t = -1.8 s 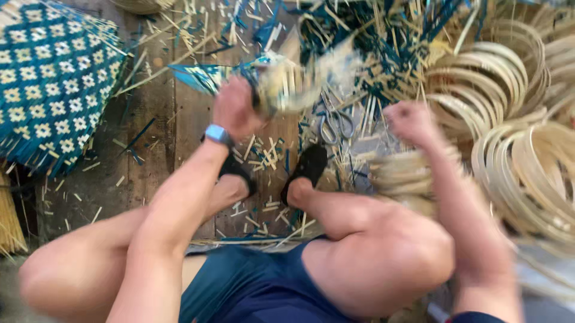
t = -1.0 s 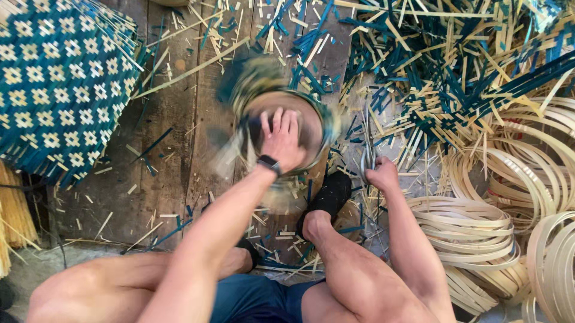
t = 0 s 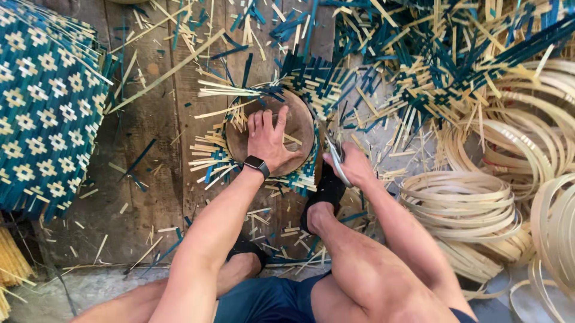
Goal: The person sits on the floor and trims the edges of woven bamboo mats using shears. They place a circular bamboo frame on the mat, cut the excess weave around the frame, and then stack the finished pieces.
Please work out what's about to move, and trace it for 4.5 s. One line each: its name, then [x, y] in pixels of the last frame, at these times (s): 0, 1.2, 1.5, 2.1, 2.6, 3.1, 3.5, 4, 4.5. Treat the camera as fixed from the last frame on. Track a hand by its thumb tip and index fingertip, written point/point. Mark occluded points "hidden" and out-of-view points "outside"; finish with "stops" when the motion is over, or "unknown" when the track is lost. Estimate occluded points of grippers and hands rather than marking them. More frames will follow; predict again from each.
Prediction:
round wooden mold: [270, 133] [277, 135] [277, 134] [282, 132] [283, 136] [279, 139] [277, 139] [280, 141] [278, 143]
teal woven mat with fitted rim: [272, 130] [275, 137] [276, 136] [280, 133] [282, 137] [279, 139] [276, 139] stops
metal shears: [334, 154] [339, 128] [346, 137] [333, 113] [333, 110] [330, 110] [339, 112] [335, 118] [335, 118]
left hand: [299, 154]/[284, 107] [292, 167]/[302, 119] [304, 146]/[251, 121] [300, 158]/[277, 115] [293, 165]/[283, 117] [282, 171]/[290, 122] [304, 158]/[282, 118] [297, 167]/[292, 123] [286, 175]/[299, 133]
right hand: [327, 158]/[342, 159] [342, 148]/[346, 144] [347, 151]/[365, 135] [344, 128]/[356, 116] [347, 121]/[354, 111] [349, 118]/[352, 107] [344, 126]/[364, 107] [341, 126]/[343, 110] [344, 130]/[349, 116]

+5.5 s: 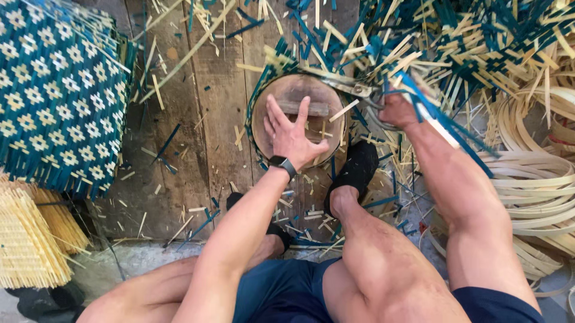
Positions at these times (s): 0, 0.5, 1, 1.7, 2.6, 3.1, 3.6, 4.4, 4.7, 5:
round wooden mold: [298, 120] [300, 124] [299, 125] [297, 124] [298, 122] [303, 125] [305, 126] [302, 127] [307, 132] [304, 135]
teal woven mat with fitted rim: [296, 118] [298, 121] [298, 123] [297, 122] [297, 121] [303, 125] [305, 126] [303, 126] [308, 132] [304, 136]
metal shears: [359, 91] [359, 94] [363, 98] [349, 90] [347, 92] [351, 92] [351, 94] [403, 79] [413, 88] [413, 88]
left hand: [327, 143]/[307, 95] [321, 154]/[317, 103] [328, 126]/[283, 91] [326, 141]/[309, 94] [316, 142]/[290, 96] [314, 153]/[309, 100] [306, 160]/[321, 107] [326, 129]/[322, 86] [332, 110]/[325, 84] [335, 115]/[331, 92]
right hand: [371, 109]/[377, 96] [364, 101]/[368, 74] [375, 109]/[381, 93] [367, 107]/[382, 90] [362, 110]/[382, 90] [369, 108]/[383, 88] [365, 112]/[384, 88] [399, 92]/[416, 86] [405, 131]/[419, 120] [344, 135]/[347, 135]

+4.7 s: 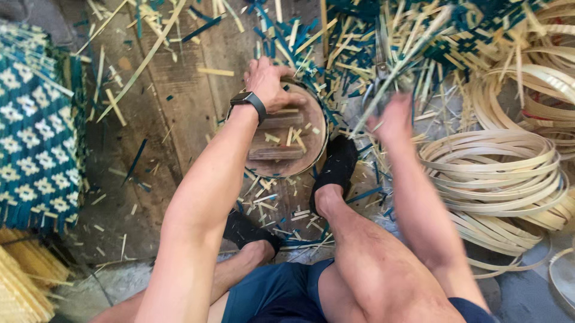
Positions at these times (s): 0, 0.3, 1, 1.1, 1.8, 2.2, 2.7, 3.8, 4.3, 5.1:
round wooden mold: [279, 128] [277, 132] [278, 127] [278, 126] [284, 114] [279, 102] [278, 107] [393, 96] [387, 95] [387, 92]
teal woven mat with fitted rim: [280, 128] [278, 132] [279, 127] [279, 126] [285, 115] [278, 103] [278, 110] [239, 102] outside outside
left hand: [302, 103]/[291, 75] [305, 107]/[298, 83] [280, 78]/[272, 74] [281, 76]/[276, 72] [237, 113]/[231, 110] [272, 156]/[267, 155] [236, 121]/[234, 121] [293, 145]/[284, 121] [167, 66]/[177, 53] outside
right hand: [378, 114]/[390, 102] [318, 126]/[322, 125] [323, 135]/[326, 131] [323, 135]/[326, 130] [331, 122]/[333, 118] [323, 128]/[330, 126] [299, 145]/[327, 90] [369, 110]/[410, 63] [365, 106]/[407, 60] [364, 104]/[406, 56]

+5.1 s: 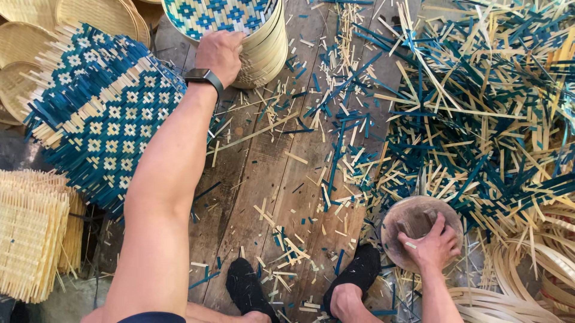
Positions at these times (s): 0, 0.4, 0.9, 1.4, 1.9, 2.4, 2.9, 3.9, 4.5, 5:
round wooden mold: [421, 234] [378, 212] [317, 202] [319, 200] hidden hidden hidden hidden hidden hidden
teal woven mat with fitted rim: [221, 9] [223, 34] [223, 34] [223, 34] [223, 34] [223, 34] [223, 34] [223, 34] [223, 34] hidden
square teal patterned woven mat: [121, 126] [121, 126] [121, 126] [96, 127] [328, 207] [328, 199] [323, 194] [322, 190] [329, 203] [329, 203]
thin bamboo hoop: hidden hidden hidden hidden hidden hidden hidden outside outside [458, 296]
left hand: [240, 45]/[244, 37] [329, 186]/[321, 173] [210, 181]/[191, 162] [108, 167]/[111, 165] [310, 281]/[325, 267] [272, 204]/[262, 193] [301, 250]/[326, 212] [314, 243]/[326, 203] [316, 217]/[313, 182] [322, 197]/[339, 188]
right hand: [399, 237]/[442, 212] [422, 230]/[402, 204] [355, 229]/[344, 231] [364, 232]/[355, 231] [376, 223]/[374, 215] [365, 226]/[368, 219] [365, 220]/[369, 214] outside outside outside

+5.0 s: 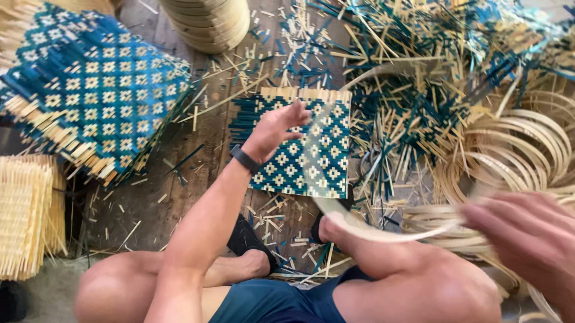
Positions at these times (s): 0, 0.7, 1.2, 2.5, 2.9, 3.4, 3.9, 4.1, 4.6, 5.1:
square teal patterned woven mat: [298, 144] [298, 144] [298, 144] [298, 144] [298, 144] [298, 144] [298, 144] [298, 144] [297, 142] [296, 131]
thin bamboo hoop: [404, 151] [318, 156] [312, 124] [297, 146] [297, 147] [298, 145] [296, 146] [294, 143] [297, 145] [298, 139]
left hand: [295, 106]/[306, 108] [261, 101]/[253, 123] [248, 109]/[258, 121] [255, 145]/[253, 140] [258, 144]/[255, 140] [258, 144]/[254, 136] [258, 144]/[254, 139] [275, 123]/[271, 111] [296, 108]/[294, 105] [298, 105]/[298, 103]
right hand: [481, 236]/[466, 213] [355, 105]/[355, 125] [377, 109]/[359, 119] [337, 150]/[340, 139] [335, 149]/[338, 143] [335, 149]/[338, 145] [332, 150]/[336, 146] [300, 168]/[315, 126] [278, 187]/[278, 158] [289, 154]/[291, 138]

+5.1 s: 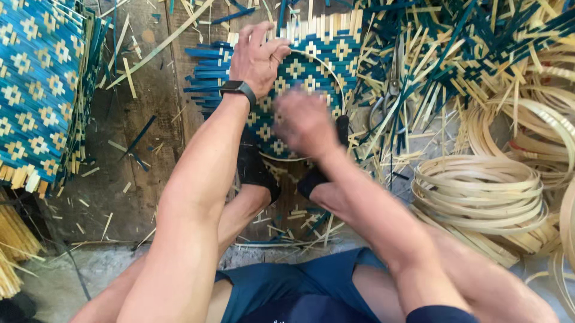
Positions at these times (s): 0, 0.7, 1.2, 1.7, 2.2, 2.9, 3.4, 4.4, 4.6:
round wooden mold: hidden hidden hidden hidden hidden hidden [291, 160] [261, 148] [267, 141]
square teal patterned woven mat: [286, 90] [286, 100] [287, 104] [283, 117] [284, 116] [280, 112] [292, 165] [257, 154] [259, 153]
thin bamboo hoop: [289, 104] [288, 109] [290, 110] [286, 120] [289, 118] [280, 108] hidden hidden hidden
left hand: [286, 49]/[287, 44] [284, 46]/[275, 58] [282, 49]/[269, 38] [239, 86]/[237, 98] [234, 79]/[237, 95] [268, 81]/[225, 69] [254, 187]/[271, 177] [289, 157]/[246, 124] [291, 161]/[255, 128]
right hand: [277, 127]/[278, 106] [316, 65]/[326, 73] [279, 50]/[273, 50] [244, 70]/[267, 64] [238, 73]/[258, 81] [442, 78]/[456, 56] [391, 150]/[397, 148] [429, 139]/[455, 131] [382, 138]/[403, 131]

